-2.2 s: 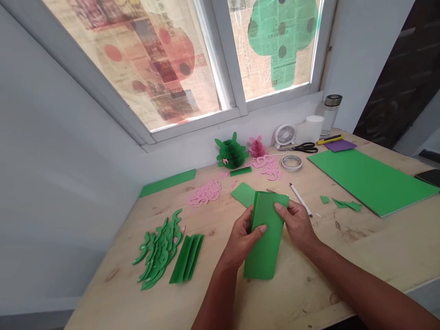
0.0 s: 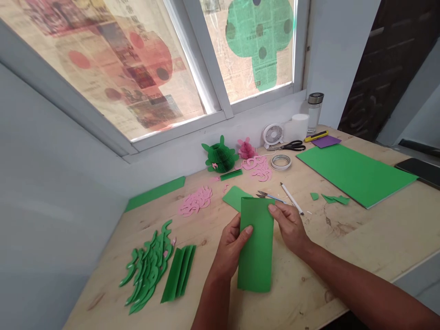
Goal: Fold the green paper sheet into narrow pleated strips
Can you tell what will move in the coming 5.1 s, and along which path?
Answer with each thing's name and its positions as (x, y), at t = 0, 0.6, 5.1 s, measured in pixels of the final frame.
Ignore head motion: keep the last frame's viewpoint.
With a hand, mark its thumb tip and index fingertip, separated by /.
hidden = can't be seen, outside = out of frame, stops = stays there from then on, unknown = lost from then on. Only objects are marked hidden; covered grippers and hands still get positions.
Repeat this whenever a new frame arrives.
folded green paper sheet: (256, 245) (253, 247) (252, 271)
left hand: (254, 228)/(254, 208) (251, 217)/(253, 214) (249, 208)/(246, 217)

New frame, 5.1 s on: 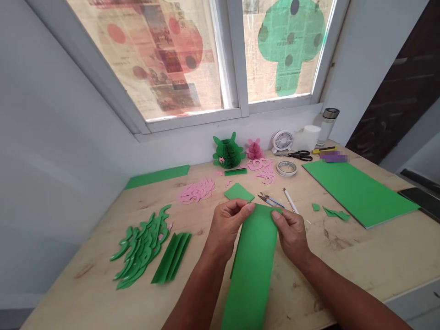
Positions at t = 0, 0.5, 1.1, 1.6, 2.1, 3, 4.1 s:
folded green paper sheet: (253, 266) (250, 265) (246, 266) (246, 266) (247, 261) (247, 256) (251, 243)
left hand: (259, 205)/(253, 214) (257, 207)/(250, 214) (252, 205)/(249, 215) (254, 212)/(249, 222) (249, 220)/(245, 234) (246, 230)/(245, 242) (240, 255)/(237, 265)
right hand: (272, 214)/(267, 224) (273, 213)/(273, 231) (273, 213)/(275, 229) (271, 213)/(281, 230) (270, 213)/(278, 228) (269, 210)/(280, 226) (273, 205)/(285, 220)

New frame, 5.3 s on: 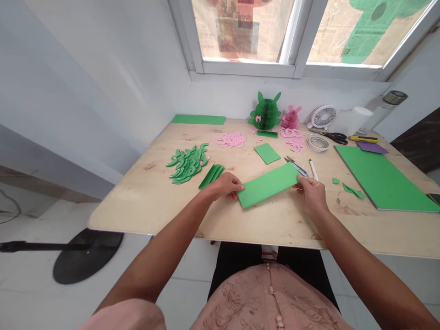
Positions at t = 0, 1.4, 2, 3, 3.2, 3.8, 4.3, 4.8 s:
left hand: (246, 189)/(242, 193) (280, 219)/(274, 197) (261, 227)/(253, 204) (243, 207)/(242, 182) (240, 205)/(238, 180) (234, 200)/(238, 192) stops
right hand: (296, 176)/(295, 181) (281, 207)/(273, 199) (279, 210)/(272, 200) (255, 212)/(249, 201) stops

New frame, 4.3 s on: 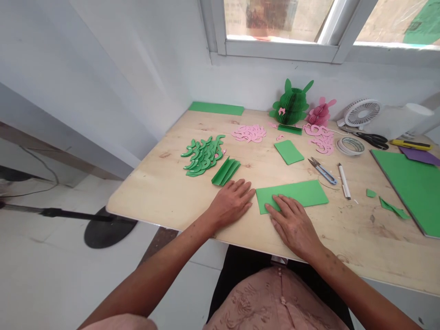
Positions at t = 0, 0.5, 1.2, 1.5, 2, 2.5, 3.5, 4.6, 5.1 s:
left hand: (251, 203)/(254, 194) (251, 204)/(255, 194) (253, 204)/(256, 192) (254, 204)/(260, 193) (253, 209)/(263, 191) (258, 223)/(266, 203) (258, 220)/(263, 204) (257, 214)/(263, 204) (257, 209)/(262, 203)

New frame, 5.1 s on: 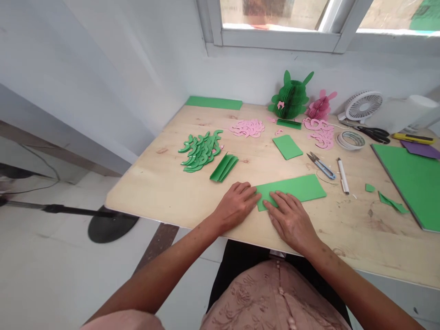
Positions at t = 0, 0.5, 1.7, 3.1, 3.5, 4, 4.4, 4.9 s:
folded green paper sheet: (289, 192) (289, 192) (291, 193) (290, 193) (288, 194) (288, 194) (289, 195) (280, 199)
left hand: (255, 204)/(260, 199) (254, 215)/(261, 198) (258, 204)/(264, 197) (259, 207)/(264, 196) (259, 207)/(264, 196) (259, 206)/(264, 197) (260, 205)/(266, 194) (253, 206)/(260, 196)
right hand: (271, 214)/(264, 204) (270, 219)/(260, 209) (270, 225)/(262, 211) (274, 227)/(270, 211) (308, 219)/(305, 204) (314, 208)/(310, 192) (275, 202)/(271, 187) (265, 210)/(263, 192)

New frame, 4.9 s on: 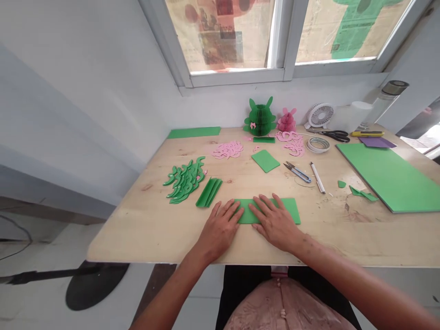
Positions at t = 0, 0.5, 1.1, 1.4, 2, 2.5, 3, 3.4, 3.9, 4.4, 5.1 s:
left hand: (241, 224)/(247, 212) (254, 227)/(245, 202) (249, 227)/(244, 202) (244, 227)/(245, 204) (248, 228)/(244, 202) (249, 228)/(244, 202) (277, 237)/(272, 207) (244, 221)/(236, 199) (247, 228)/(243, 204) (245, 226)/(243, 203) (246, 219)/(246, 204)
right hand: (252, 225)/(249, 207) (255, 227)/(251, 207) (254, 227)/(250, 206) (238, 230)/(237, 205) (267, 230)/(269, 204) (283, 226)/(285, 201) (272, 233)/(271, 208) (270, 233)/(270, 208) (254, 236)/(252, 211) (283, 239)/(283, 212) (282, 215)/(277, 201)

